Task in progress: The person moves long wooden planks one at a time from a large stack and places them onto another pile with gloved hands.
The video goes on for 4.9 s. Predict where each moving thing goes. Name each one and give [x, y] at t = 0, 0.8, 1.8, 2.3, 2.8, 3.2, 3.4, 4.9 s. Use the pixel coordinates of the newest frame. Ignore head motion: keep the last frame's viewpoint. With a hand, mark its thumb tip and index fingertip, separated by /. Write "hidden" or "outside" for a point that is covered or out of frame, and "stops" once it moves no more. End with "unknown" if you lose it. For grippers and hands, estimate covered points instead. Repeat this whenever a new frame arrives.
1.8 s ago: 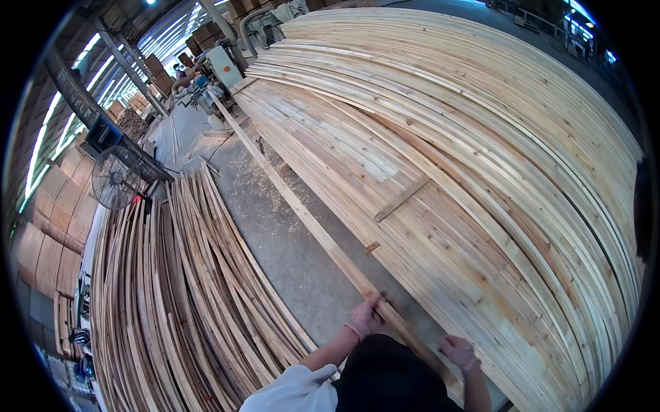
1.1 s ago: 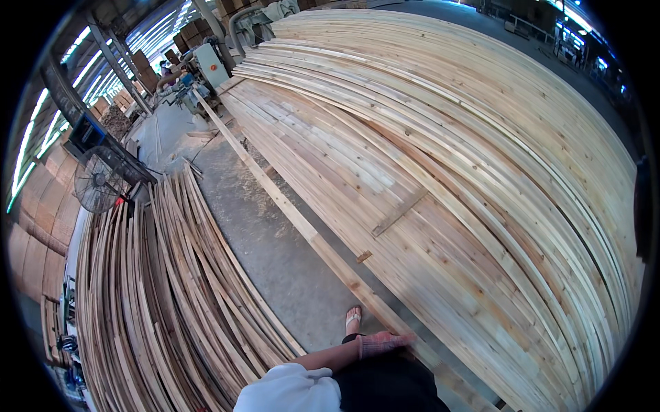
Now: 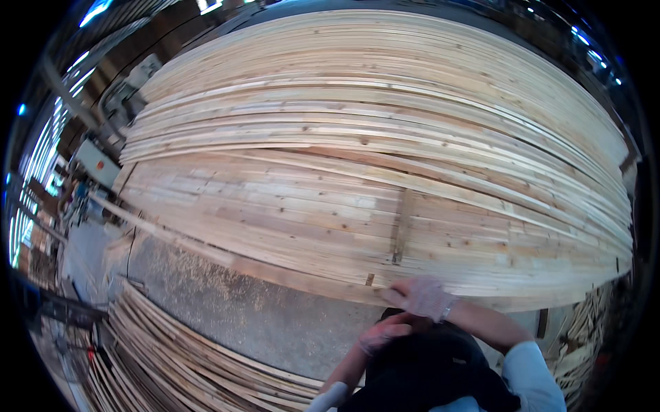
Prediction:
long pale wooden plank: [320, 286] [308, 286] [114, 205] [114, 205] [114, 205] [114, 205] [114, 205] hidden
long pale wooden plank: hidden hidden [426, 113] [402, 129] [324, 240] [311, 266] [314, 270] [391, 315]
left hand: [408, 328]/[424, 317] [388, 316]/[395, 311] [365, 335]/[378, 338] [374, 313]/[382, 318] [383, 275]/[412, 265] [371, 285]/[396, 290] [373, 292]/[401, 293] [452, 321]/[453, 316]
right hand: [387, 297]/[396, 293] [408, 314]/[410, 306] [511, 150]/[517, 147] [517, 169]/[527, 166] [477, 307]/[486, 301] [529, 336]/[533, 342] [535, 328]/[536, 336] [541, 298]/[541, 299]

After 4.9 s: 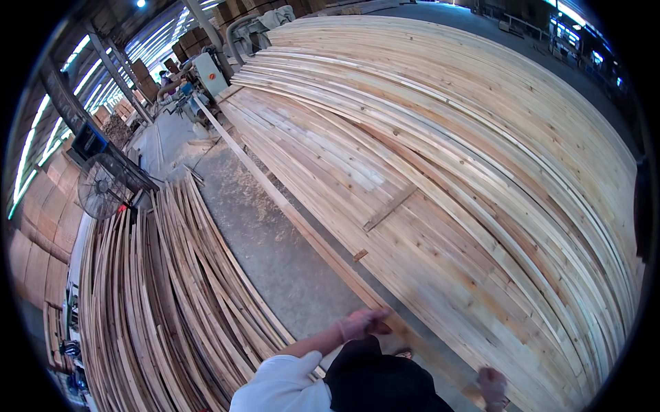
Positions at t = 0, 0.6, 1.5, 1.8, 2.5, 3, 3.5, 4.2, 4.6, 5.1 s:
long pale wooden plank: [330, 257] [295, 203] [306, 229] [301, 226] [234, 156] [189, 105] [189, 105] [189, 105] [189, 105] hidden
long pale wooden plank: hidden hidden hidden hidden [520, 193] [472, 153] [365, 157] [288, 186] [290, 212] [303, 235]
left hand: [383, 314]/[389, 313] [285, 184]/[294, 187] [326, 258]/[338, 263] [308, 238]/[325, 244] [310, 234]/[310, 244] [325, 259]/[325, 269] [344, 251]/[364, 260] [335, 238]/[344, 244] [336, 251]/[342, 257] [349, 278]/[360, 278]
right hand: [482, 371]/[484, 373] [490, 354]/[487, 370] [359, 270]/[370, 272] [379, 295]/[386, 302] [519, 210]/[533, 201] [520, 216]/[530, 212] [483, 284]/[490, 288] [449, 394]/[444, 404] [468, 398]/[462, 410] [492, 386]/[487, 395]

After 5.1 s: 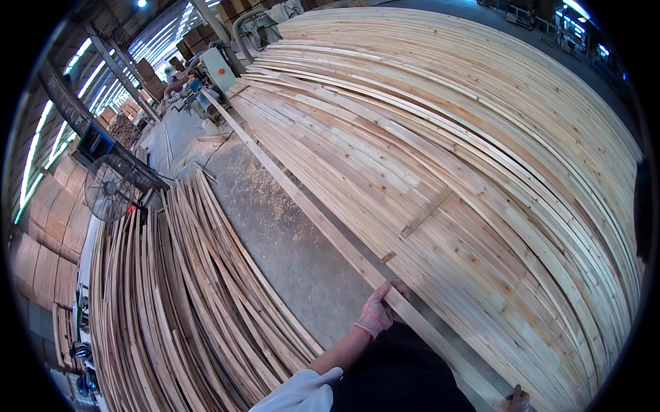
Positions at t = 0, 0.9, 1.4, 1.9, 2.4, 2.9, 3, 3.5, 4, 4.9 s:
long pale wooden plank: [340, 242] [359, 264] [344, 223] [335, 202] [340, 219] [319, 202] [295, 188] [270, 148] stops
long pale wooden plank: hidden hidden hidden hidden [505, 207] [505, 207] [505, 207] [502, 215] [404, 180] [338, 217]
left hand: [386, 285]/[397, 285] [420, 325]/[428, 325] [334, 207]/[339, 208] [343, 241]/[342, 254] [367, 263]/[380, 267] [324, 222]/[333, 223] [299, 211]/[310, 213] [337, 268]/[349, 270] [392, 252]/[411, 259] [382, 262]/[393, 267]
right hand: [515, 387]/[509, 396] [509, 377]/[509, 382] [537, 376]/[532, 387] [445, 295]/[451, 306] [375, 260]/[388, 259] [483, 284]/[495, 285] [501, 276]/[517, 272] [552, 275]/[552, 276] [515, 334]/[520, 332] [490, 409]/outside

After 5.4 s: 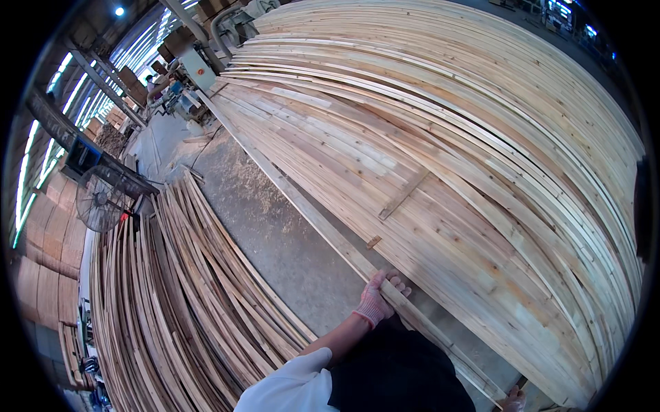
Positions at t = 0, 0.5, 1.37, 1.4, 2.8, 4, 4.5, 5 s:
long pale wooden plank: [335, 240] [341, 237] [339, 248] [339, 247] [328, 222] [185, 111] stops
long pale wooden plank: hidden hidden hidden hidden [449, 161] [387, 172] [316, 199] [315, 206]
left hand: [386, 271]/[394, 273] [376, 281]/[389, 282] [386, 277]/[398, 281] [387, 277]/[400, 281] [344, 251]/[353, 258] [323, 257]/[333, 259] [341, 220]/[363, 223] [341, 230]/[358, 234]
right hand: [501, 394]/[514, 386] [491, 335]/[488, 346] [519, 365]/[522, 368] [523, 368]/[526, 371] [389, 270]/[396, 259] [527, 285]/[529, 279] [461, 347]/[455, 356] [491, 388]/[490, 393]

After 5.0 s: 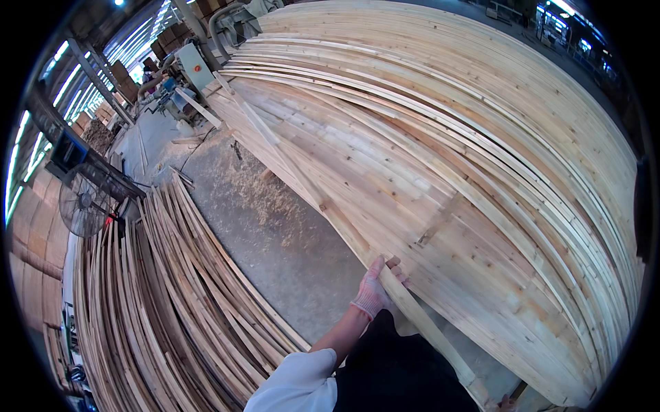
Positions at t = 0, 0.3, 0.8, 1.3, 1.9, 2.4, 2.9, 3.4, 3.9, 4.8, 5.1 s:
long pale wooden plank: [345, 229] [362, 251] [360, 273] [356, 257] [373, 269] [371, 270] [344, 223] [331, 206] [338, 235] [270, 159] [270, 159]
long pale wooden plank: hidden hidden hidden hidden hidden hidden hidden hidden hidden [538, 153] [489, 131]
left hand: [381, 257]/[398, 261] [397, 272]/[410, 277] [401, 294]/[414, 294] [423, 333]/[435, 338] [414, 302]/[426, 303] [431, 318]/[437, 317] [332, 199]/[337, 202] [407, 292]/[420, 297] [341, 240]/[349, 246] [323, 266]/[328, 260] [358, 281]/[364, 290]
right hand: [505, 396]/[504, 400] [516, 392]/[513, 398] [524, 382]/[522, 387] [452, 348]/[452, 339] [531, 377]/[534, 381] [551, 388]/[548, 397] [514, 327]/[512, 339] [428, 282]/[433, 282] [462, 321]/[465, 329] [567, 199]/[572, 197] [574, 208]/[577, 200]

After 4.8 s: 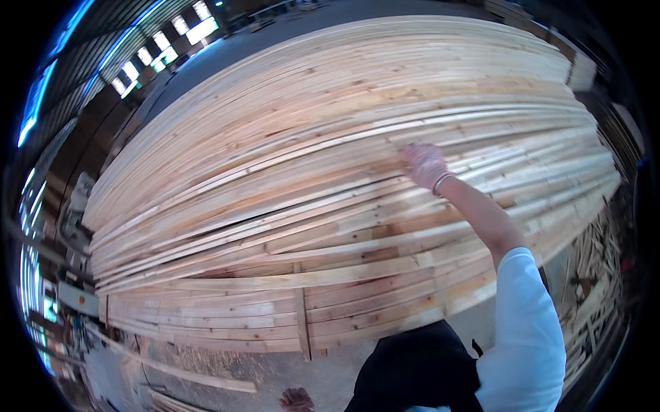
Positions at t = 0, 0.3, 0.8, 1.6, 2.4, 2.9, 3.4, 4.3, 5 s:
long pale wooden plank: [330, 165] [278, 186] [250, 244] [245, 348] [277, 387] [306, 395] [299, 387] [238, 382] [274, 389]
left hand: [283, 399]/[281, 392] [308, 395]/[318, 398] [314, 351]/[338, 339] [303, 377]/[313, 370] [327, 384]/[335, 379] [395, 377]/[402, 369] [356, 389]/[365, 381] [224, 381]/[231, 374] [282, 391]/[290, 386]
right hand: [399, 168]/[404, 156] [419, 153]/[415, 141] [460, 210]/[460, 209] [499, 367]/[504, 349] [513, 325]/[516, 312] [422, 379]/[413, 365] [537, 290]/[539, 284] [414, 353]/[425, 348] [376, 371]/[390, 362]

